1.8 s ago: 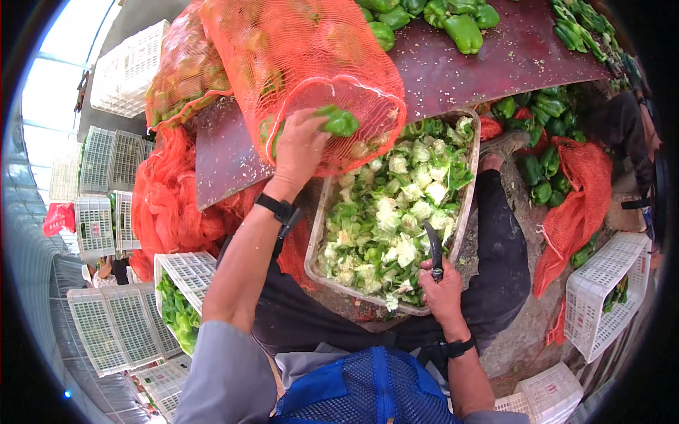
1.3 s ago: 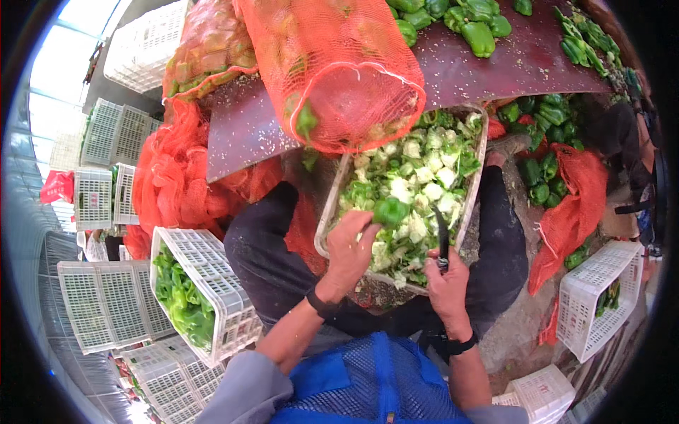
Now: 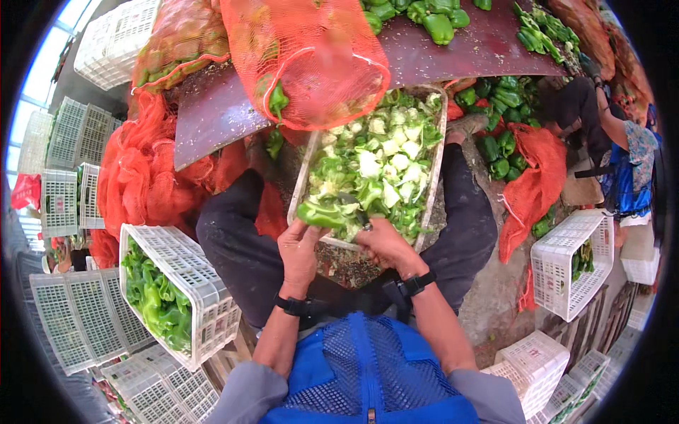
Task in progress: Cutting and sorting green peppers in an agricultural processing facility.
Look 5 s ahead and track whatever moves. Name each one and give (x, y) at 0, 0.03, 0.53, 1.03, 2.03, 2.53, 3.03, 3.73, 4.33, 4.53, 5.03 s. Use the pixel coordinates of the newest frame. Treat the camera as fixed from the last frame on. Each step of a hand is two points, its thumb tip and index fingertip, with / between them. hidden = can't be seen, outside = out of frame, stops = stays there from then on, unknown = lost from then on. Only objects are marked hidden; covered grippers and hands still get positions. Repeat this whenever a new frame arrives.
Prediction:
curved black knife: (358, 210) (357, 209) hidden hidden (379, 220) (402, 206) (353, 186) (367, 204) (344, 233) (360, 231) (364, 213)
green bell pepper: (321, 215) (320, 216) (331, 227) hidden hidden (334, 237) (199, 270) (272, 259) (334, 246) (346, 235) hidden
left hand: (320, 226)/(323, 217) (317, 224)/(320, 215) (332, 240)/(335, 228) (347, 232)/(346, 224) (349, 233)/(348, 219) (333, 248)/(330, 232) (216, 274)/(194, 263) (253, 238)/(253, 223) (324, 238)/(326, 213) (342, 233)/(354, 225) (368, 228)/(383, 230)
right hand: (360, 237)/(359, 237) (360, 236)/(359, 236) (344, 232)/(350, 221) (360, 236)/(361, 240) (367, 241)/(367, 254) (394, 219)/(398, 221) (355, 204)/(369, 195) (360, 238)/(359, 225) (336, 261)/(337, 254) (344, 261)/(351, 264) (354, 244)/(357, 241)

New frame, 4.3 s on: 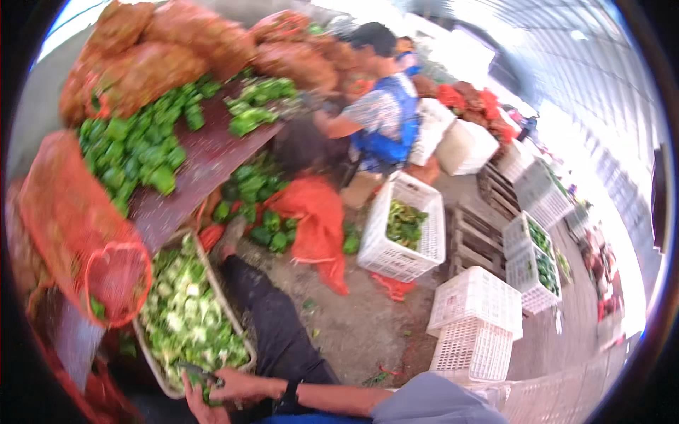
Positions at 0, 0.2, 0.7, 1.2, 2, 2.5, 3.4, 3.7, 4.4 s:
curved black knife: (202, 374) (205, 365) (204, 353) (210, 341) (219, 341) (219, 348) (210, 327) (129, 293) (122, 269)
green bell pepper: (205, 387) (204, 374) hidden hidden (210, 375) (209, 372) (143, 409) hidden hidden
left hand: (194, 385)/(184, 369) (201, 375)/(207, 365) (203, 360)/(219, 355) (227, 357)/(217, 349) (189, 369)/(191, 357) (203, 377)/(193, 358) (145, 407)/(130, 398) unknown
right hand: (213, 394)/(213, 390) (214, 391)/(222, 390) (217, 377)/(219, 374) (216, 367)/(231, 371) (220, 364)/(224, 357) (225, 370)/(226, 365) (216, 348)/(219, 343) (135, 316)/(139, 314) (128, 294)/(135, 295)

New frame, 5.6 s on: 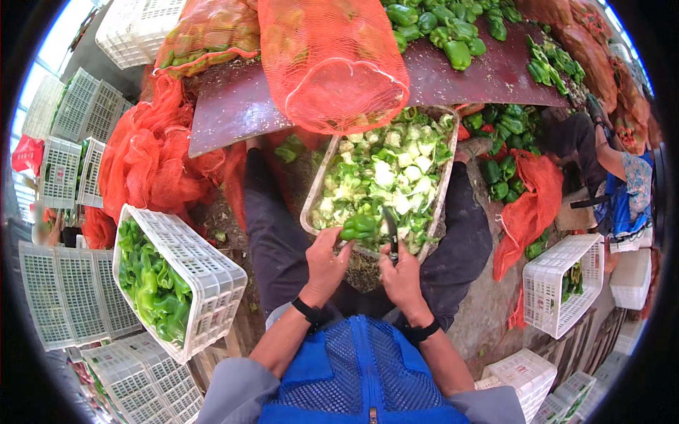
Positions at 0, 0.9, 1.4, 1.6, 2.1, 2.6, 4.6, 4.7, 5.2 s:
curved black knife: (392, 231) (388, 218) (386, 211) (372, 224) (365, 230) (411, 227) (390, 240) (374, 242) (372, 238)
green bell pepper with stem: (360, 227) (361, 226) (338, 231) (348, 235) (354, 240) (356, 239) (362, 250) (357, 261) (353, 256)
left hand: (350, 243)/(344, 228) (354, 238)/(350, 228) (328, 240)/(331, 227) (345, 246)/(348, 232) (353, 246)/(345, 228) (335, 235)/(343, 227) (333, 232)/(358, 238) (345, 235)/(376, 241) (346, 246)/(355, 231)
right hand: (384, 254)/(385, 253) (369, 252)/(373, 248) (371, 235)/(374, 234) (367, 242)/(371, 235) (369, 247)/(377, 242) (394, 245)/(403, 236) (388, 253)/(389, 246) (378, 268)/(377, 258) (357, 276)/(363, 257)

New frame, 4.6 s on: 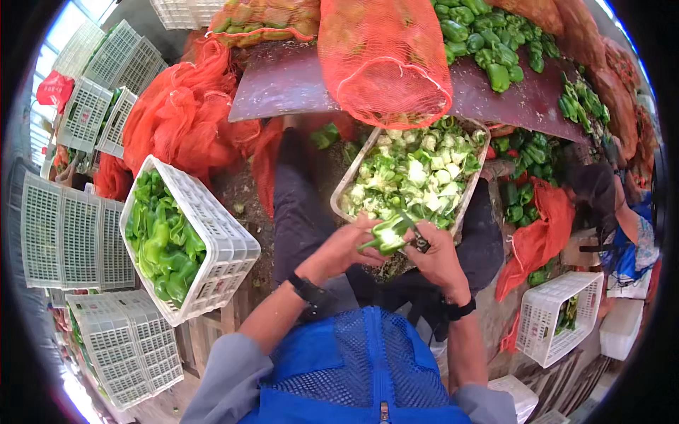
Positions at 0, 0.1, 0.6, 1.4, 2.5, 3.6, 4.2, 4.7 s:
curved black knife: (414, 232) (400, 231) (397, 228) (400, 237) (399, 230) (388, 229) (416, 227) (381, 228)
green bell pepper with stem: (389, 234) (383, 244) (376, 241) (379, 252) (374, 247) (375, 233) (367, 234) (369, 243)
left hand: (361, 215)/(382, 227) (372, 220)/(400, 232) (370, 232)/(379, 221) (384, 238)/(380, 222) (374, 234)/(376, 224) (377, 239)/(371, 202) (355, 223)/(371, 205) (367, 225)/(379, 211)
right hand: (410, 245)/(413, 237) (399, 257)/(399, 247) (377, 262)/(385, 245) (377, 268)/(383, 256) (379, 249)/(378, 245) (371, 249)/(373, 257) (384, 249)/(385, 248) (378, 246)/(384, 238)

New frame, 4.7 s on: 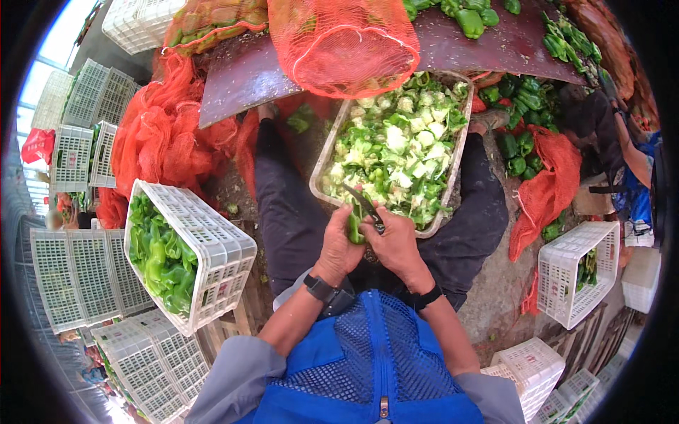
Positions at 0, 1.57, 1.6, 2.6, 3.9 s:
curved black knife: (365, 207) (406, 186) (405, 186) (393, 191) (399, 197)
green bell pepper with stem: (355, 225) (112, 239) (122, 242) hidden hidden
left hand: (348, 206)/(362, 188) (118, 242)/(103, 237) (121, 245)/(107, 240) (157, 270)/(145, 258) (164, 274)/(149, 260)
right hand: (364, 226)/(370, 216) (408, 216)/(408, 199) (406, 216)/(406, 199) (395, 219)/(395, 205) (399, 225)/(397, 213)

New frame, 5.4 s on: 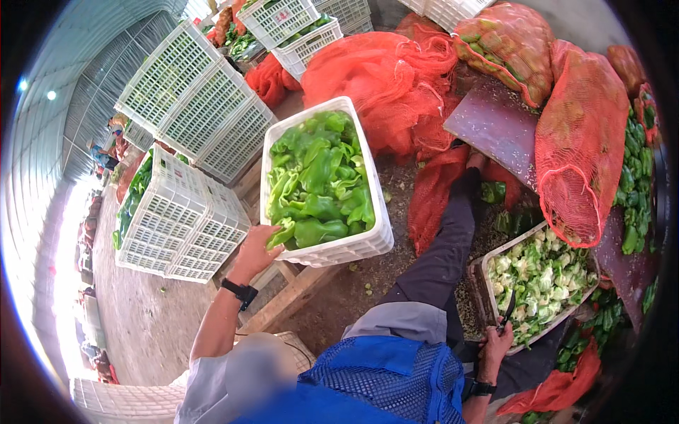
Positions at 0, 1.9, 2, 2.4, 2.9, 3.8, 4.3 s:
curved black knife: (508, 312) hidden hidden (560, 253) (534, 307) (520, 327) (528, 324)
light green pepper piece: (281, 234) (655, 170) hidden hidden hidden hidden hidden
left hand: (278, 247)/(278, 227) (469, 289)/(470, 282) (456, 288)/(460, 278) (312, 227)/(316, 212) (329, 135)/(329, 115) (332, 140)/(333, 138) (320, 128)/(325, 124)
right hand: (492, 327)/(499, 317) (651, 211)/(649, 206) unknown

